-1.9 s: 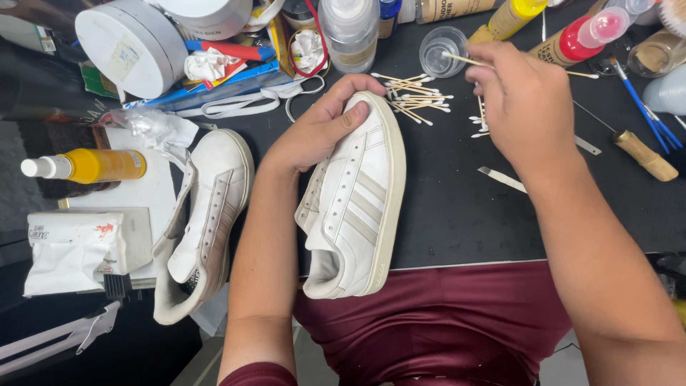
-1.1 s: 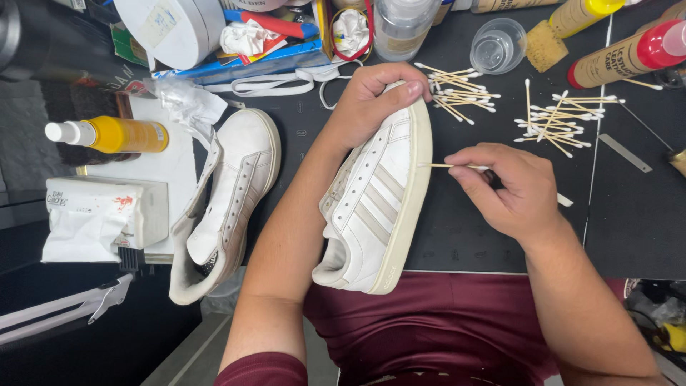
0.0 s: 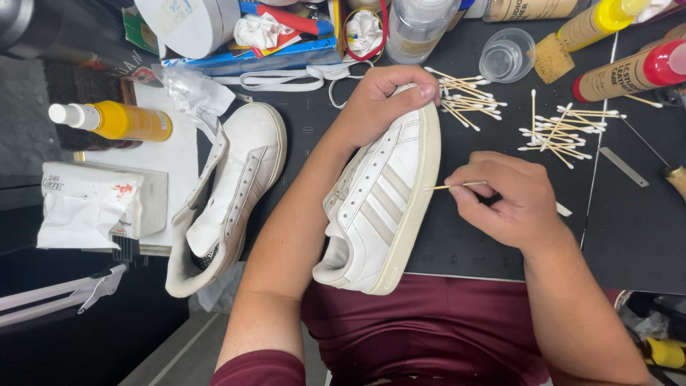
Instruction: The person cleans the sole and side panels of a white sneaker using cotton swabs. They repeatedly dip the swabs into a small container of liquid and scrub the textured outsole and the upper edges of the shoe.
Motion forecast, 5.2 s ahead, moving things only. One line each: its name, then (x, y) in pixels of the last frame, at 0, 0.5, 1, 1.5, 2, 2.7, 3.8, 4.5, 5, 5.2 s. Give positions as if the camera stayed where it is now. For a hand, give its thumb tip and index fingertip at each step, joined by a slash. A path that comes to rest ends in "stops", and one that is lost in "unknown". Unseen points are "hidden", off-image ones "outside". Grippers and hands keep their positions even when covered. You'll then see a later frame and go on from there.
wooden cotton swab: (454, 186) (459, 164) (456, 171) (454, 186) (457, 172) (464, 141) (458, 124) (540, 54) (542, 63) (474, 147)
left hand: (430, 92)/(436, 99) (429, 91)/(436, 101) (430, 90)/(436, 100) (431, 92)/(437, 99) (431, 92)/(437, 100) (428, 78)/(441, 98) stops
right hand: (455, 186)/(454, 179) (452, 166)/(454, 158) (447, 171)/(451, 166) (445, 189)/(449, 183) (448, 174)/(452, 169) (458, 148)/(461, 137) (452, 127)/(454, 120) (536, 56)/(537, 57) (541, 65)/(542, 60) (469, 150)/(471, 146)

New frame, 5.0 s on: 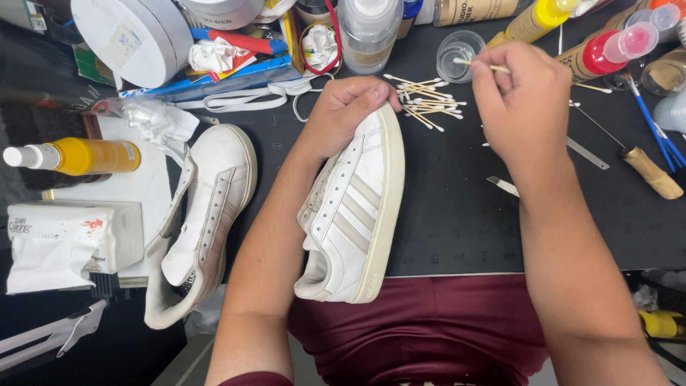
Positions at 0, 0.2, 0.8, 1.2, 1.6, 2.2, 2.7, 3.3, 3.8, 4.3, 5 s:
wooden cotton swab: (485, 65) (431, 150) (414, 156) (413, 145) (412, 152) (411, 163) (410, 165) (407, 180) (438, 160) (483, 58) (451, 138)
right hand: (484, 67)/(485, 63) (427, 153)/(428, 149) (408, 157)/(411, 151) (407, 150)/(410, 141) (407, 155)/(411, 152) (406, 168)/(410, 163) (406, 171)/(410, 168) (403, 186)/(409, 183) (437, 164)/(444, 163) (475, 64)/(481, 64) (446, 136)/(450, 137)

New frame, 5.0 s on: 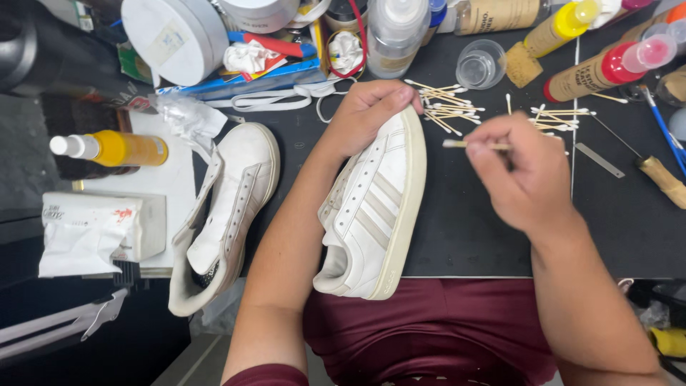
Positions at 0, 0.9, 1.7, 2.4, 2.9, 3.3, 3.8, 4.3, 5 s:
wooden cotton swab: (477, 145) (438, 142) (435, 148) (438, 138) (436, 132) (437, 171) (421, 218) (510, 73) (504, 74)
right hand: (473, 143)/(476, 144) (427, 142)/(429, 137) (430, 153)/(434, 144) (430, 145)/(436, 134) (424, 136)/(431, 123) (430, 177)/(433, 166) (413, 223)/(416, 214) (494, 58)/(504, 58) (485, 64)/(497, 65)

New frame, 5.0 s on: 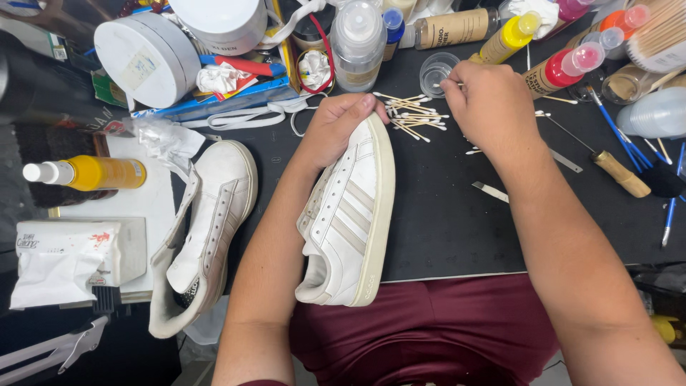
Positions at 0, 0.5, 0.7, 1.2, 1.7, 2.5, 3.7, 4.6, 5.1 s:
wooden cotton swab: (457, 84) (433, 165) (402, 209) (388, 209) (386, 243) (387, 248) (376, 283) (374, 291) (476, 154)
left hand: (371, 97)/(384, 122) (365, 96)/(381, 119) (363, 101)/(379, 122) (362, 101)/(378, 122) (364, 106)/(381, 111) (333, 257)/(296, 236) (338, 252)/(301, 234) (339, 250)/(316, 280) (349, 302)/(326, 285)
right hand: (439, 76)/(450, 76) (431, 167)/(429, 162) (395, 212)/(394, 205) (380, 208)/(383, 203) (369, 241)/(372, 236) (367, 241)/(369, 235) (358, 275)/(363, 272) (373, 293)/(378, 292) (464, 148)/(469, 151)

